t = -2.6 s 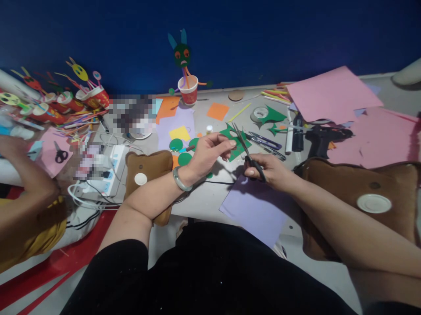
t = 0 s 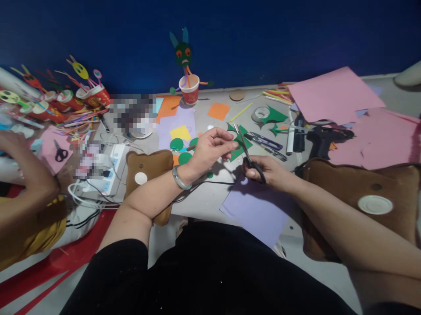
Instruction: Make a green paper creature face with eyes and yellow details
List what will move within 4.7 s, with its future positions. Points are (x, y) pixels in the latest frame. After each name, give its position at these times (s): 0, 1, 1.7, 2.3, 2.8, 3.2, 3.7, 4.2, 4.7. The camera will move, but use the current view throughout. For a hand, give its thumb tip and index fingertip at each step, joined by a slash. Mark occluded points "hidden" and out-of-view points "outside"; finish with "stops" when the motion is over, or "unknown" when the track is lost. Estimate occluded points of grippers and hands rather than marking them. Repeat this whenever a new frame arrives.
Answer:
small green paper circle: (239, 141) (237, 143) (236, 141) (237, 141) (236, 141) (235, 141) (234, 141) (233, 138) (231, 136)
left hand: (248, 140)/(227, 139) (247, 143)/(226, 137) (244, 136)/(226, 132) (246, 140)/(228, 145) (246, 140)/(228, 145) (242, 140)/(226, 144) (239, 138)/(225, 143) (236, 135)/(226, 142) (234, 136)/(225, 140)
right hand: (240, 172)/(249, 173) (241, 174)/(251, 173) (241, 172)/(254, 172) (240, 172)/(253, 172) (240, 172)/(254, 172) (241, 172)/(255, 172) (241, 171)/(256, 172) (239, 170)/(254, 172) (245, 162)/(254, 169)

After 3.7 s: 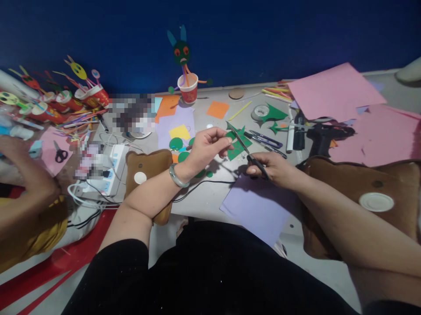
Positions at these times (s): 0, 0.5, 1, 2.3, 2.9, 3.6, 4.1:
black-handled scissors: (249, 153) (247, 152) (252, 148) (246, 156) (244, 156) (266, 140) (271, 139)
small green paper circle: (234, 139) (232, 137) (231, 135) (233, 143) (232, 143) (243, 151) (246, 154)
left hand: (238, 137)/(224, 142) (235, 134)/(225, 140) (234, 135)/(224, 139) (232, 143)/(224, 145) (235, 143)/(223, 146) (249, 145)/(239, 157) (240, 143)/(240, 155)
right hand: (241, 170)/(256, 171) (239, 169)/(254, 171) (244, 161)/(254, 167) (241, 172)/(251, 173) (239, 173)/(252, 173) (240, 158)/(250, 157) (242, 157)/(252, 157)

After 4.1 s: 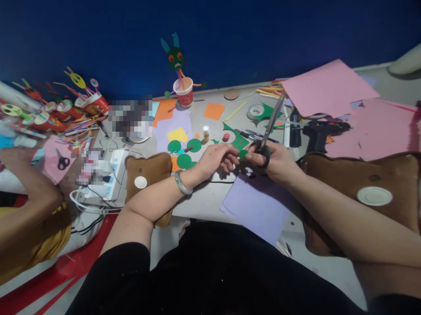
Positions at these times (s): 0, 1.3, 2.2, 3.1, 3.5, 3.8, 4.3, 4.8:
black-handled scissors: (266, 138) (243, 156) (259, 138) (262, 142) (256, 142) (248, 150) (264, 137) (264, 137)
small green paper circle: (242, 154) (231, 146) (238, 151) (243, 162) (232, 142) (230, 138) (241, 153) (243, 155)
left hand: (236, 144)/(236, 155) (235, 144)/(221, 145) (244, 148)/(232, 153) (253, 166)/(238, 165) (238, 139)/(229, 145) (229, 135)/(225, 140) (249, 149)/(237, 159) (241, 141)/(237, 154)
right hand: (238, 157)/(249, 157) (239, 169)/(248, 172) (238, 159)/(248, 159) (236, 161)/(247, 161) (238, 158)/(251, 160) (242, 166)/(249, 167) (238, 156)/(250, 155) (239, 156)/(250, 156)

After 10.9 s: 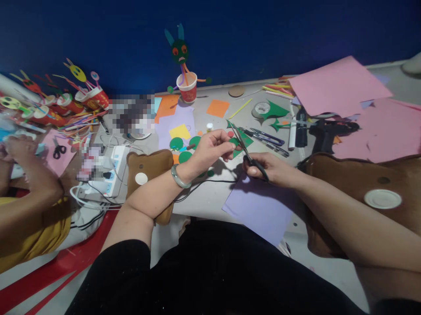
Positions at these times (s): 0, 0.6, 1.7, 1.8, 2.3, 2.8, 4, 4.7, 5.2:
black-handled scissors: (247, 154) (246, 155) (248, 153) (248, 154) (247, 154) (246, 156) (245, 155) (245, 155) (253, 148)
right hand: (241, 173)/(250, 171) (242, 173)/(251, 172) (242, 172)/(251, 170) (243, 171)/(251, 170) (242, 174)/(249, 171) (243, 173)/(250, 172) (241, 174)/(250, 172) (240, 173)/(255, 172) (248, 163)/(252, 166)

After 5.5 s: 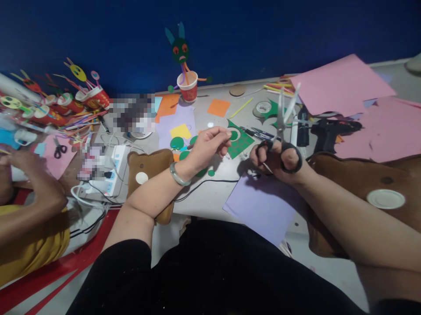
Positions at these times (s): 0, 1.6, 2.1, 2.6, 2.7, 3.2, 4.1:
black-handled scissors: (282, 133) hidden hidden (380, 139) stops
large green paper circle: (193, 142) (193, 142) (193, 142) (193, 142) (196, 142) (208, 161) (233, 159)
green paper scrap with cut-outs: (241, 142) (241, 142) (241, 142) (241, 142) (241, 142) (243, 135) (257, 124)
small red cap: hidden (229, 135) (229, 135) (229, 135) (229, 135) (234, 130) (243, 118)
black marker with white lettering: (264, 135) (264, 135) (264, 135) (264, 135) (264, 135) (263, 134) (273, 127)
slim black pen: (274, 146) (274, 146) (274, 146) (274, 146) (274, 146) (269, 140) (272, 133)
left hand: (236, 129)/(229, 138) (187, 146)/(189, 139) (183, 142)/(187, 136) (195, 147)/(194, 134) (194, 146)/(193, 134) (203, 157)/(201, 154) (211, 158)/(216, 160)

